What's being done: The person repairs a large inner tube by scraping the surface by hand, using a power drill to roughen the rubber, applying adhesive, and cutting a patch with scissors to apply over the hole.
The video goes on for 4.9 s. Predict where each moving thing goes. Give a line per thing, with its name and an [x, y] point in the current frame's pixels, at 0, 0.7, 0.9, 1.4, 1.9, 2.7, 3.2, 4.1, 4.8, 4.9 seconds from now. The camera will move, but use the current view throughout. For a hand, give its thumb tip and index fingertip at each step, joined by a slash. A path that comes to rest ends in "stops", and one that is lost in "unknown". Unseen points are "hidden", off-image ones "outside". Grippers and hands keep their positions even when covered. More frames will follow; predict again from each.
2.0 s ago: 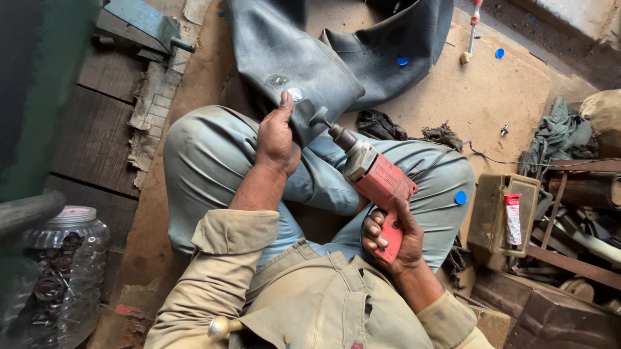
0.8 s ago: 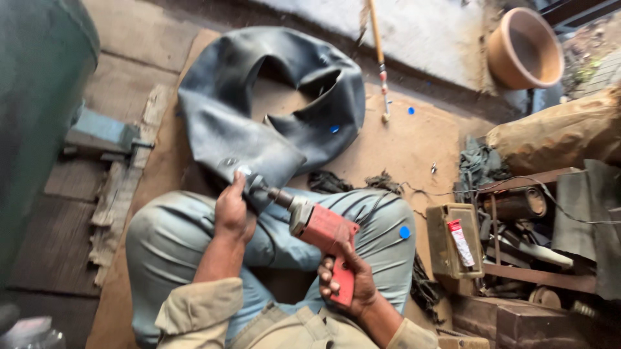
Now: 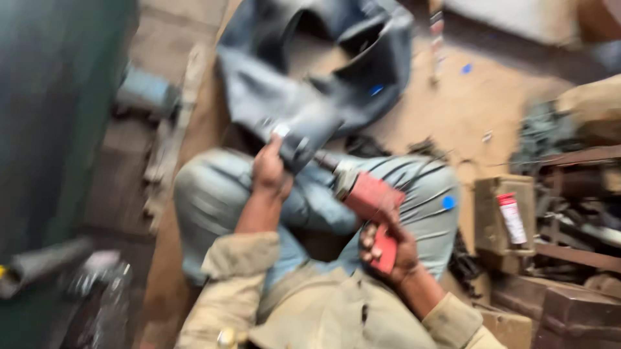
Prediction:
red power drill: [370, 197] [371, 194] [370, 193] [365, 193] [358, 187] [358, 183] [361, 191] stops
right hand: [391, 216]/[370, 232] [395, 210]/[373, 230] [398, 211]/[376, 229] [391, 209]/[370, 231] [385, 202]/[364, 221] [385, 200]/[362, 219] [388, 206]/[365, 225] [386, 208]/[366, 227] [394, 210]/[372, 228] [392, 210]/[370, 230]

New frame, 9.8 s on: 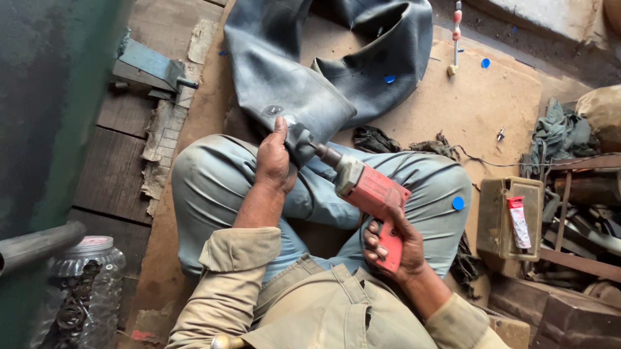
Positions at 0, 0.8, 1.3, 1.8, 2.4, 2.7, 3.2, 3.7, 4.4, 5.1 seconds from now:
red power drill: [373, 191] [506, 131] [511, 118] [481, 137] [484, 146] stops
large black rubber inner tube: [304, 83] [314, 89] [311, 84] [309, 96] stops
dark dirty rag: [376, 140] [376, 140] [376, 140] [376, 140] [467, 160] [565, 192] hidden [560, 108] [469, 92] [442, 76]
left hand: [279, 116]/[300, 120] [278, 121]/[300, 118] [286, 120]/[300, 115] [259, 125]/[265, 128] [407, 50]/[444, 56] [418, 68]/[459, 64] [422, 77]/[427, 85] [429, 56]/[450, 56] [394, 36]/[453, 57] [403, 56]/[440, 77]
right hand: [398, 209]/[376, 228] [524, 176]/[494, 159] [490, 157]/[511, 145] [469, 175]/[486, 154] [465, 196]/[467, 192] [544, 201]/[545, 195] outside [570, 92]/[568, 77] [464, 74]/[468, 61] [432, 62]/[422, 63]

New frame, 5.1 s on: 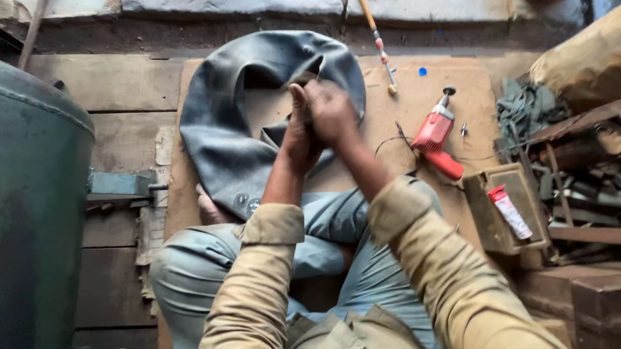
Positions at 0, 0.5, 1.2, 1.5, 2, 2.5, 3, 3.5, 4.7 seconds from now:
large black rubber inner tube: [250, 150] [250, 150] [247, 140] [250, 124] [249, 120] [250, 124] [270, 132] stops
dark dirty rag: [312, 97] [291, 126] [315, 116] [313, 135] [335, 133] [316, 138] [319, 141] stops
left hand: [277, 95]/[325, 94] [245, 97]/[278, 92] [231, 183]/[248, 176] [236, 168]/[249, 168] [220, 161]/[232, 152] [230, 158]/[233, 152] [269, 170]/[269, 161] [292, 188]/[289, 175] [295, 191]/[293, 182]
right hand: [311, 86]/[309, 88] [297, 109]/[291, 98] [314, 91]/[315, 87] [310, 111]/[311, 107] [324, 98]/[321, 98] [293, 124]/[298, 113] [301, 134]/[308, 122] stops

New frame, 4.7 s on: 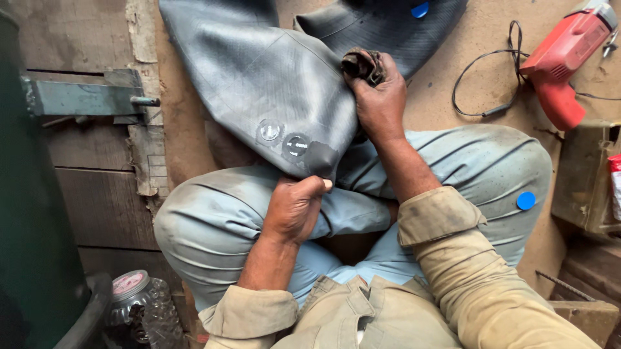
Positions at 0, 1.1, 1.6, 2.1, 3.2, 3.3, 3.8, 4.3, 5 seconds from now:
red power drill: [565, 53] [565, 53] [545, 60] outside [390, 242] [389, 242] [380, 237] stops
large black rubber inner tube: [291, 63] [275, 114] [259, 117] [244, 130] [233, 149] stops
dark dirty rag: [362, 68] [418, 64] stops
left hand: [326, 182]/[323, 167] [296, 222]/[291, 183] [292, 216]/[280, 175] [258, 191]/[274, 176] [243, 200]/[255, 208] [243, 200]/[255, 210] [241, 199]/[252, 210] [241, 195]/[252, 206] [239, 194]/[249, 206]
right hand: [348, 72]/[356, 57] [600, 48]/[614, 27] [506, 107]/[568, 71] outside [428, 272]/[391, 287] [428, 272]/[391, 288] [422, 268]/[389, 286] [418, 263]/[387, 282] [417, 262]/[386, 278]

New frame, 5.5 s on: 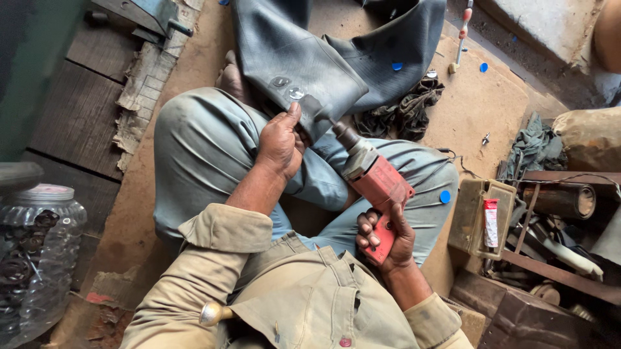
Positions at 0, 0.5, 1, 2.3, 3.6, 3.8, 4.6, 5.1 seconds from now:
red power drill: [378, 181] [377, 181] [376, 182] [379, 183] [382, 176] [377, 177] [370, 167] [372, 171]
left hand: [293, 102]/[300, 113] [294, 103]/[301, 113] [293, 102]/[303, 111] [295, 102]/[304, 111] [294, 102]/[302, 107] [293, 103]/[304, 109] [289, 104]/[305, 102] [289, 100]/[308, 101]
right hand: [402, 205]/[375, 220] [399, 205]/[373, 221] [398, 207]/[372, 222] [401, 208]/[374, 223] [404, 199]/[378, 214] [402, 200]/[376, 215] [395, 191]/[367, 204] [395, 194]/[368, 208]

